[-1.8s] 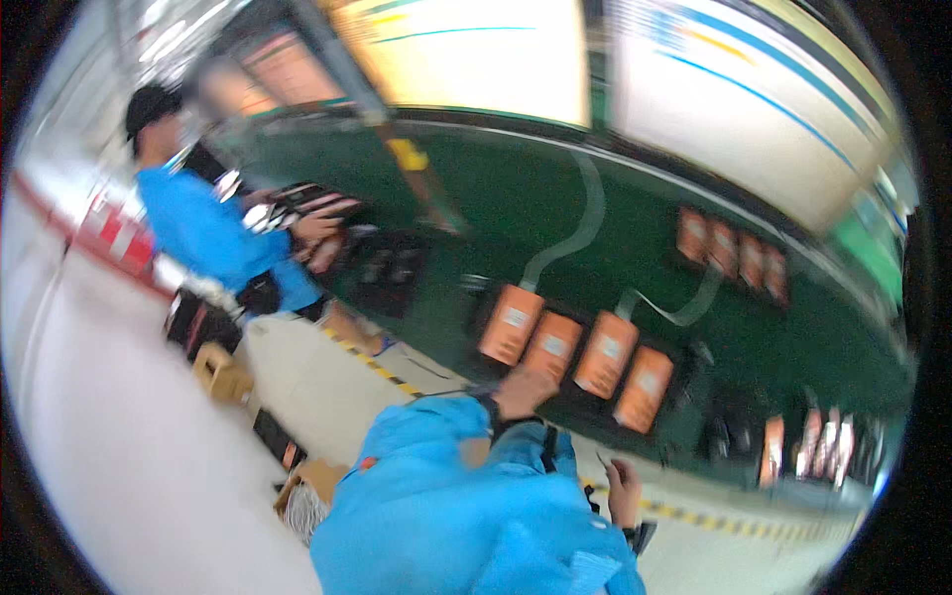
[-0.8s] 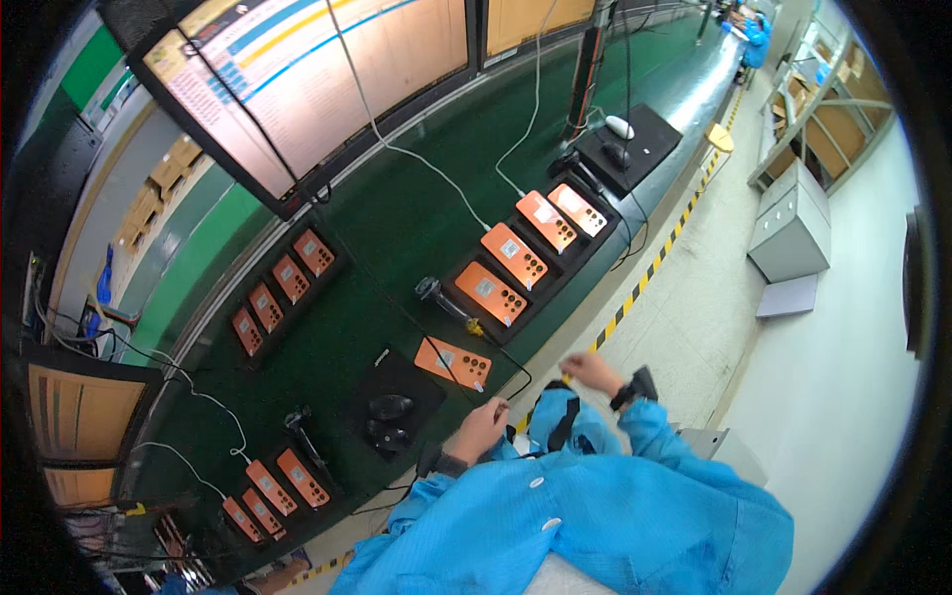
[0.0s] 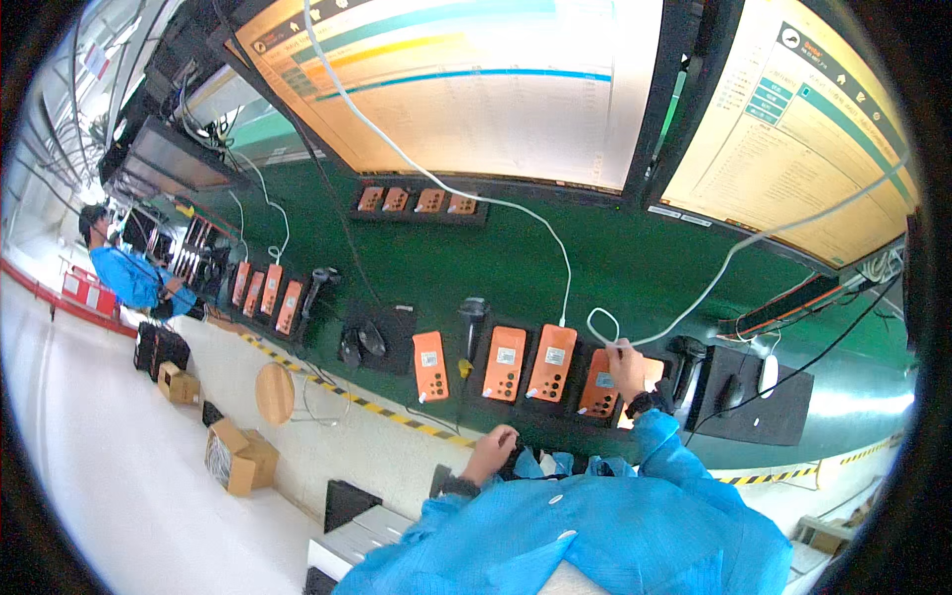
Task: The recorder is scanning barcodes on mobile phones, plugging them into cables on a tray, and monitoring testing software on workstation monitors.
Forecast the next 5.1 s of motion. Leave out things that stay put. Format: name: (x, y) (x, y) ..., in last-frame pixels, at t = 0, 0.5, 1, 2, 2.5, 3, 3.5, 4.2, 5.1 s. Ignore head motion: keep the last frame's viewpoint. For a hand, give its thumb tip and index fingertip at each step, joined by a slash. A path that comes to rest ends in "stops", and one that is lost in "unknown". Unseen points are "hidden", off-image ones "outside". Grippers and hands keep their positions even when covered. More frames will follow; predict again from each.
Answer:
black foam phone tray: (416, 204) (416, 204) (416, 204) (457, 293) (542, 389) (580, 383) (554, 380) (570, 381) (570, 381)
orange phone: (463, 204) (463, 204) (463, 204) (522, 308) (635, 407) (648, 392) hidden hidden (648, 391)
orange phone: (369, 199) (369, 199) (369, 199) (392, 266) (450, 364) (506, 374) stops
white USB cable: (692, 305) (729, 324) stops
white USB cable: (509, 205) (509, 205) (509, 205) (509, 205) (509, 205) (509, 205) (537, 214) (544, 207) (431, 233)
left hand: (513, 435)/(512, 431) (503, 427)/(501, 419) (493, 338)/(479, 337) (472, 341)/(463, 332) (413, 385)/(437, 375) (479, 385)/(469, 374) (493, 382)/(481, 372) (499, 383)/(488, 379) (626, 384)/(625, 361)
right hand: (610, 344)/(615, 348) (632, 325)/(629, 334) (523, 254)/(535, 246) (524, 363)/(522, 348) (660, 469)/(657, 433) (674, 412)/(681, 394) (563, 312)/(573, 325) (566, 321)/(576, 327) (698, 390)/(711, 381)

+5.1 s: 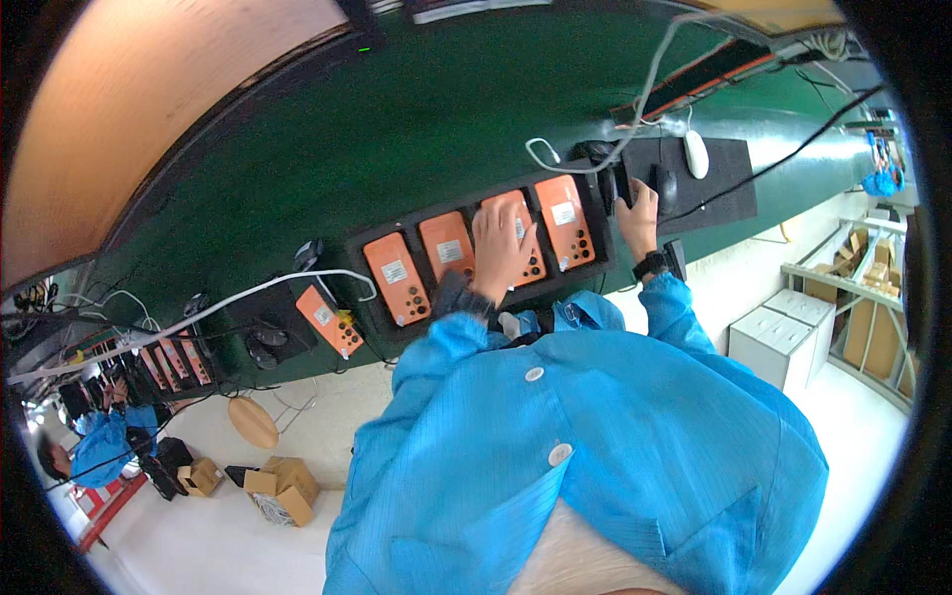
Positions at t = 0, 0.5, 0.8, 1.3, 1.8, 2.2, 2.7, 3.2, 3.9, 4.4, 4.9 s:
orange phone: (564, 222) (564, 222) (564, 222) (564, 222) (560, 221) (576, 220) (588, 232) (582, 228) (567, 201) stops
white USB cable: (617, 149) (617, 149) (617, 149) (617, 149) (615, 134) (612, 112) (644, 183) (643, 136) (583, 119) stops
white USB cable: (275, 281) (275, 281) (275, 281) (275, 281) (275, 281) (275, 281) (275, 281) (275, 281) (289, 181) (327, 225) (334, 184)
black barcode scanner: (610, 171) (627, 170) (609, 219) (614, 209) (608, 155) stops
black barcode scanner: (311, 260) (311, 260) (311, 260) (311, 260) (311, 260) (311, 260) (311, 260) (311, 260) (311, 260) (327, 266) (347, 312)
left hand: (534, 228)/(518, 204) (558, 212)/(526, 169) (560, 212)/(525, 167) (555, 212)/(523, 168) (564, 234)/(541, 219) (576, 213)/(569, 198) (587, 220)/(586, 206) (574, 208)/(564, 187) (352, 314)/(347, 309) (349, 273)/(342, 269) (370, 322)/(364, 316)
right hand: (621, 197)/(632, 181) (611, 188)/(614, 182) (608, 241)/(606, 241) (608, 223)/(609, 230) (559, 155)/(566, 125) (589, 160)/(584, 157) (592, 191)/(585, 191) (584, 204)/(578, 190) (335, 244)/(336, 237) (378, 238)/(367, 284) (409, 265)/(403, 255)

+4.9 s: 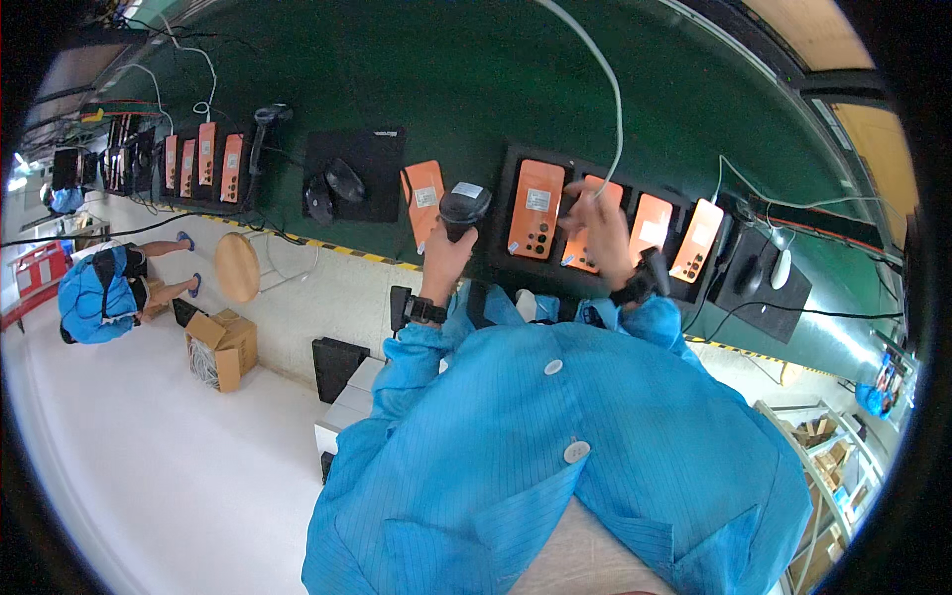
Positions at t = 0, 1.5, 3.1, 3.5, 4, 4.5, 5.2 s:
orange phone: (535, 210) (535, 210) (543, 234) (541, 248) (550, 222) (559, 194) (559, 194)
white USB cable: (616, 97) (521, 80) (670, 118) (631, 104) (632, 40) (626, 55) (626, 55)
black barcode scanner: (463, 210) (491, 185) (477, 160) stops
left hand: (472, 233)/(463, 223) (506, 203)/(487, 206) (553, 229)/(549, 214) (555, 248)/(550, 232) (491, 264)/(485, 254) (342, 347)/(350, 346) (260, 321)/(269, 318)
right hand: (572, 206)/(566, 193) (568, 192)/(581, 157) (573, 210)/(567, 202) (561, 232)/(561, 225) (573, 196)/(570, 181) (378, 299)/(382, 283) (189, 131)/(199, 118)

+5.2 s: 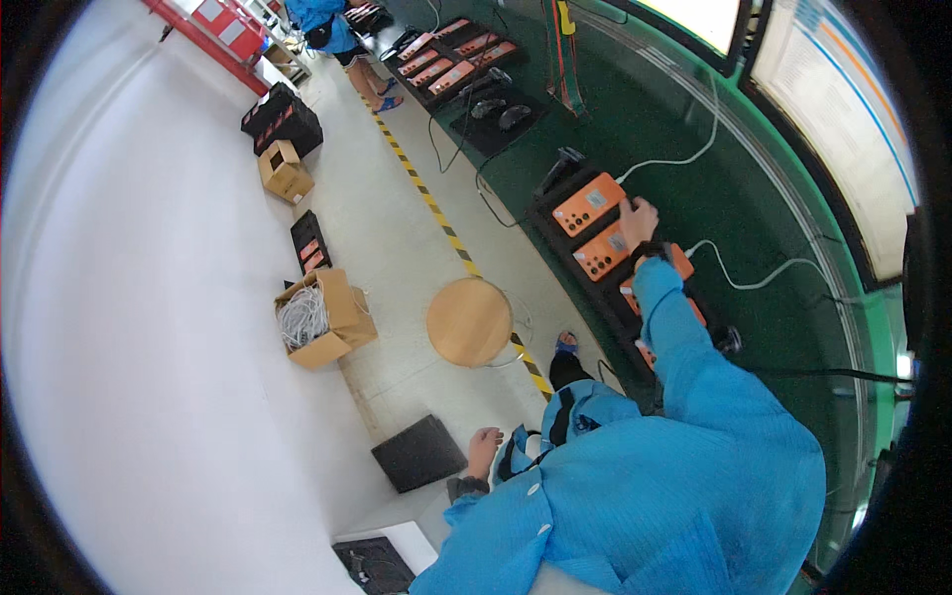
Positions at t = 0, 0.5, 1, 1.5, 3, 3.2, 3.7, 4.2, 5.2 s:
white USB cable: (696, 155) (703, 159) (692, 156) (711, 181) (712, 187) (719, 187) (722, 194) (754, 205) (729, 170)
black barcode scanner: (559, 170) (559, 170) (564, 162) (562, 169) (597, 214) (573, 159) (566, 163) stops
left hand: (494, 430)/(499, 430) (510, 321)/(514, 327) (556, 178)/(546, 168) (563, 190)/(556, 193) (596, 233)/(582, 234) (576, 177)/(565, 170) (617, 240)/(617, 231) (638, 250)/(632, 236) (625, 246)/(627, 244)
right hand: (624, 200)/(636, 200) (614, 185)/(617, 196) (617, 198)/(618, 207) (624, 252)/(650, 247) (619, 252)/(645, 243) (607, 257)/(637, 250) (633, 265)/(639, 272) (660, 278)/(660, 284) (643, 236)/(642, 236)

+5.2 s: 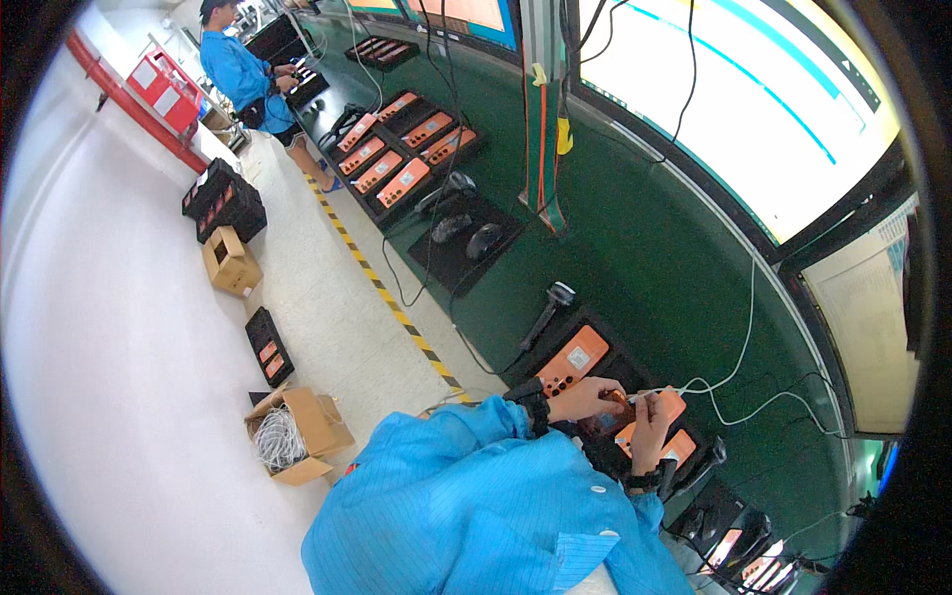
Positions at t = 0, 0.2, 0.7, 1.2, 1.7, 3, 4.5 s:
orange phone: (607, 412) (608, 414) (609, 414) hidden hidden (634, 389) (620, 386)
left hand: (622, 411)/(623, 403) (621, 411)/(622, 404) (623, 390)/(622, 376) (441, 583)/(486, 558) outside (566, 368)/(558, 350) (546, 354)/(533, 353)
right hand: (641, 399)/(639, 397) (641, 404)/(640, 402) (645, 399)/(645, 400) (638, 405)/(638, 404) (640, 391)/(639, 388) (665, 375)/(672, 364) (616, 431)/(619, 418)

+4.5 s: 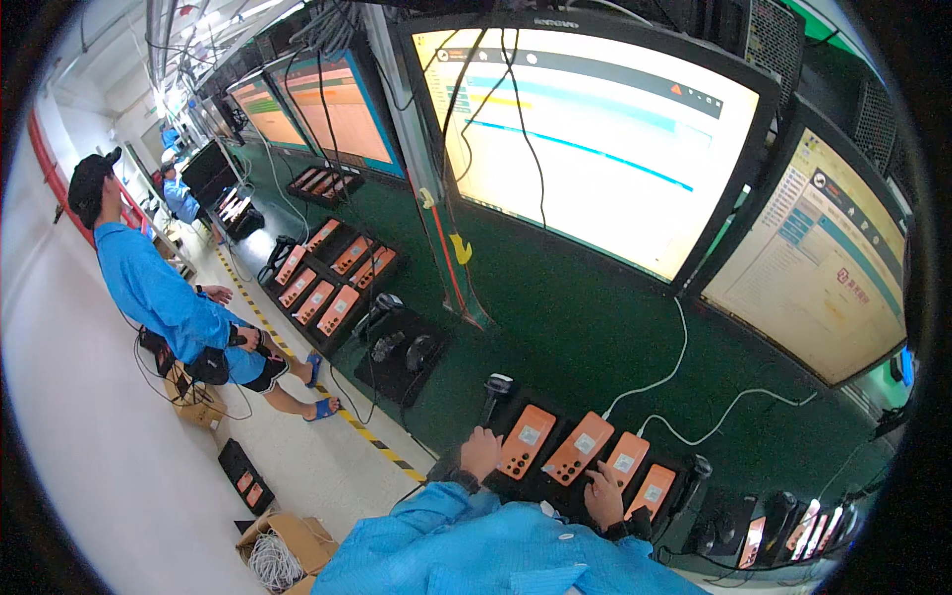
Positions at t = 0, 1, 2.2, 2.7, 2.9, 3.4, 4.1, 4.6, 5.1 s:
right hand: (589, 487)/(589, 475) (639, 520)/(656, 507) (651, 518)/(665, 507) (651, 517)/(664, 506) (651, 517)/(664, 506) (651, 516)/(664, 506) (649, 520)/(663, 509) (645, 518)/(656, 510) (648, 444)/(662, 437)

